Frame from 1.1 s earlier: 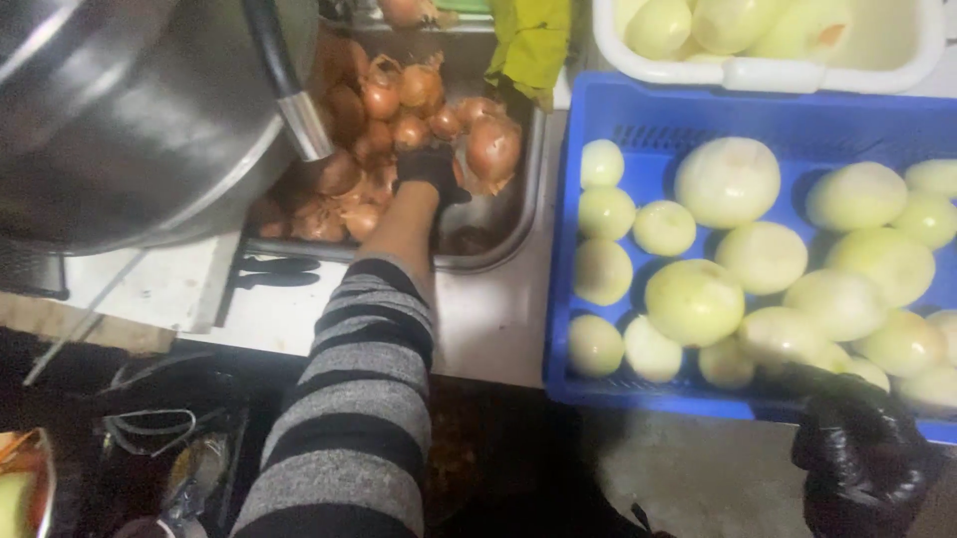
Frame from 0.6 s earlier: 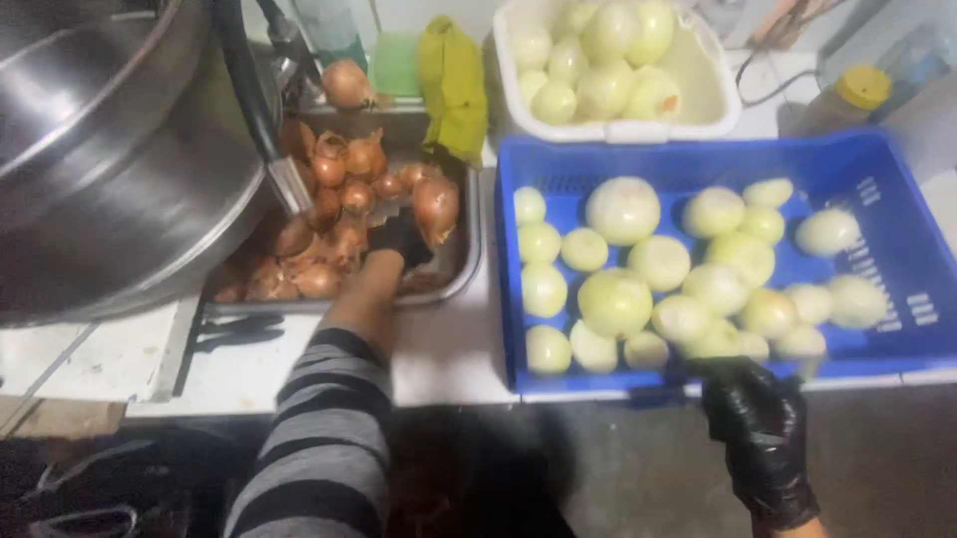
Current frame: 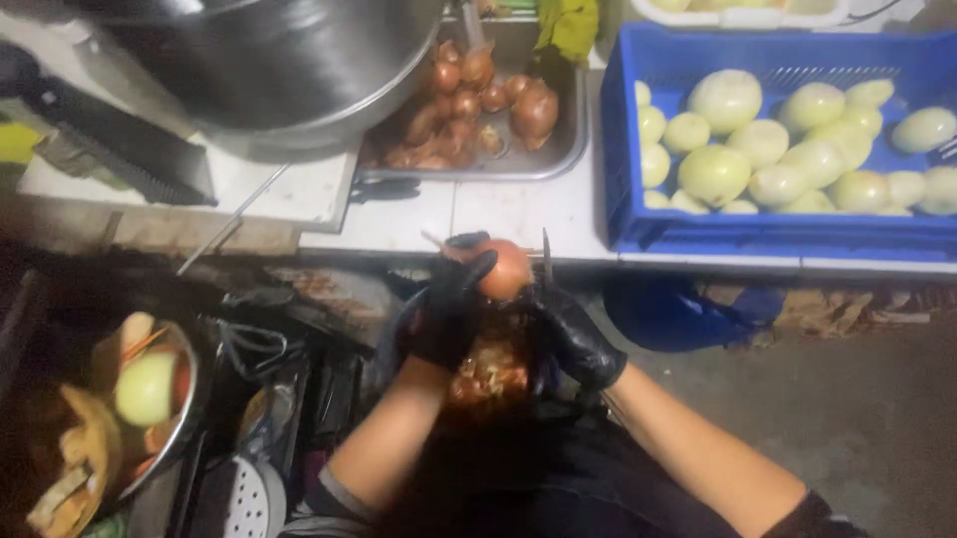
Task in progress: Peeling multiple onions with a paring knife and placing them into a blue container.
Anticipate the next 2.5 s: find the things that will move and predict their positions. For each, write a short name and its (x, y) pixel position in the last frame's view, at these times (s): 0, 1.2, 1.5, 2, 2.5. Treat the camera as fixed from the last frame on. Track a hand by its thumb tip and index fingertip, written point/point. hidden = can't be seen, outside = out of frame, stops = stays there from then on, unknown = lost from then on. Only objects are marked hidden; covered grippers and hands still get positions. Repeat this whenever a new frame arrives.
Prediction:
brown unpeeled onion: (504, 269) (428, 359) (425, 355) (420, 363) (410, 373)
paring knife: (547, 266) hidden hidden (427, 338) (434, 343)
left hand: (496, 273)/(494, 243) (436, 367)/(432, 331) (421, 368)/(414, 338) (423, 375)/(403, 331) (423, 391)/(397, 326)
right hand: (525, 293)/(508, 289) (479, 300)/(469, 290) (466, 330)/(473, 291) (425, 375)/(447, 360) (424, 368)/(435, 326)

